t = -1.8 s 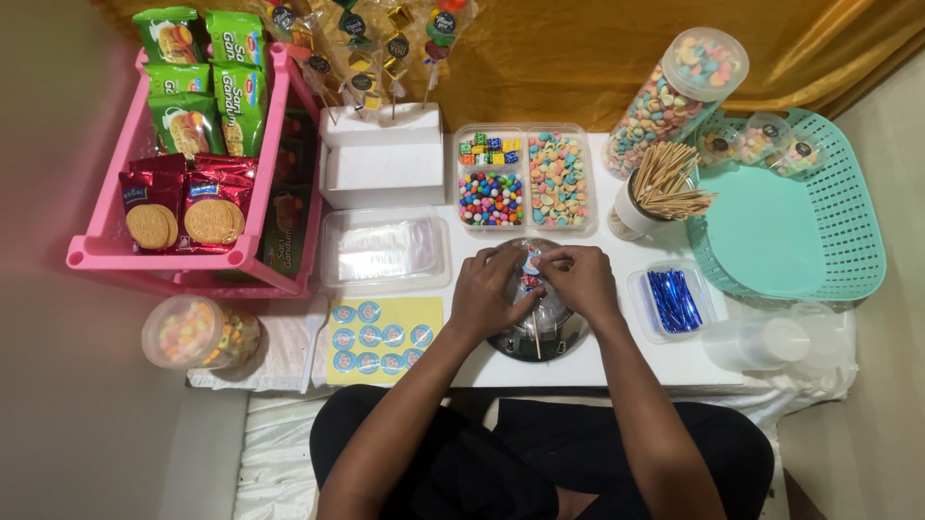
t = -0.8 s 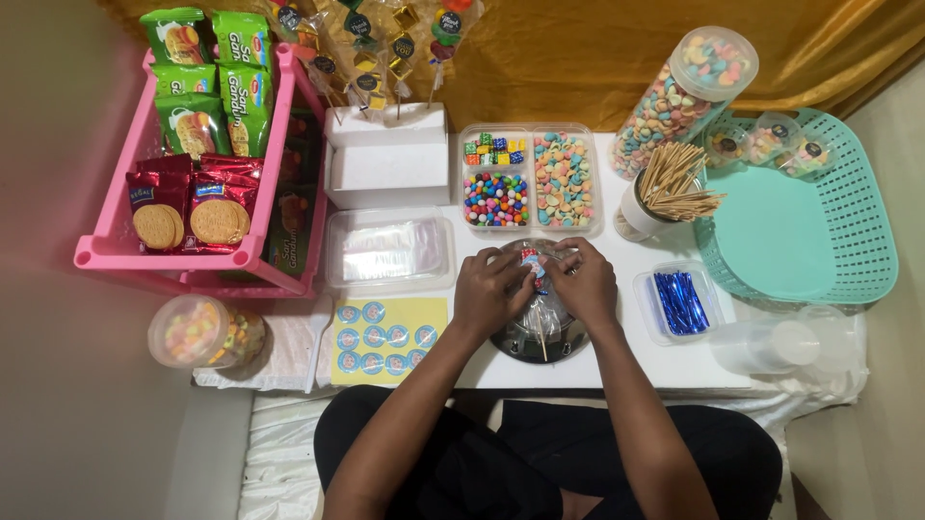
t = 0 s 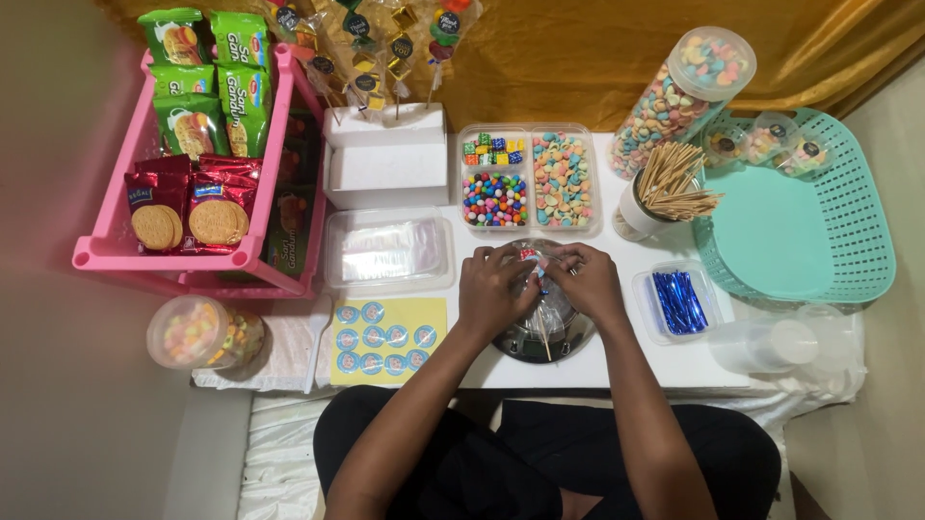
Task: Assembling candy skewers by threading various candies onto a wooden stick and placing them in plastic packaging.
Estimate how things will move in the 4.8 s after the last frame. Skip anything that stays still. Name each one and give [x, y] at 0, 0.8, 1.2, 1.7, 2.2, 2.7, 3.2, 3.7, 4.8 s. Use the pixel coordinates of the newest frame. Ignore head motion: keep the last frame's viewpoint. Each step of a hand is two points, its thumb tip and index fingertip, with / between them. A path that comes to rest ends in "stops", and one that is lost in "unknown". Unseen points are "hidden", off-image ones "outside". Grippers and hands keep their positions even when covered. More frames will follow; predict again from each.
wrapped red candy skewer with blue sticker: [541, 286] [539, 279] [537, 279] [538, 282] [540, 281] [541, 272] [543, 255] [471, 158] [426, 80]
left hand: [534, 274]/[533, 263] [538, 269]/[517, 249] [535, 265]/[520, 246] [542, 278]/[524, 246] [530, 256]/[523, 243] [543, 274]/[523, 239] [537, 283]/[532, 266] [465, 174]/[461, 167] [428, 107]/[427, 94]
right hand: [545, 269]/[552, 259] [551, 263]/[552, 246] [549, 261]/[547, 258] [541, 256]/[545, 254] [544, 259]/[544, 248] [546, 267]/[550, 246] [545, 251]/[553, 228] [537, 271]/[537, 254] [534, 276]/[534, 267]

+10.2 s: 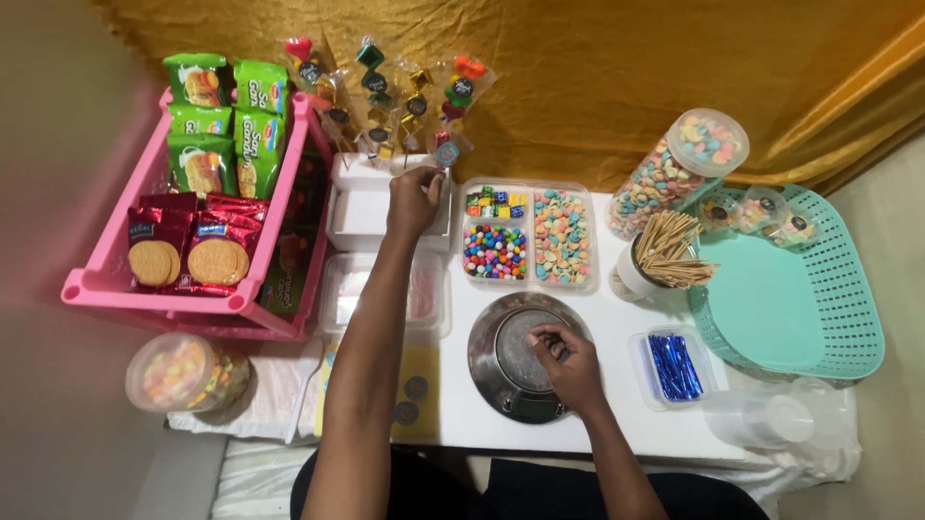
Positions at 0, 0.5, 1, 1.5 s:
left hand: [437, 179]/[440, 174] [439, 179]/[430, 168] [438, 177]/[433, 167] [433, 184]/[421, 172]

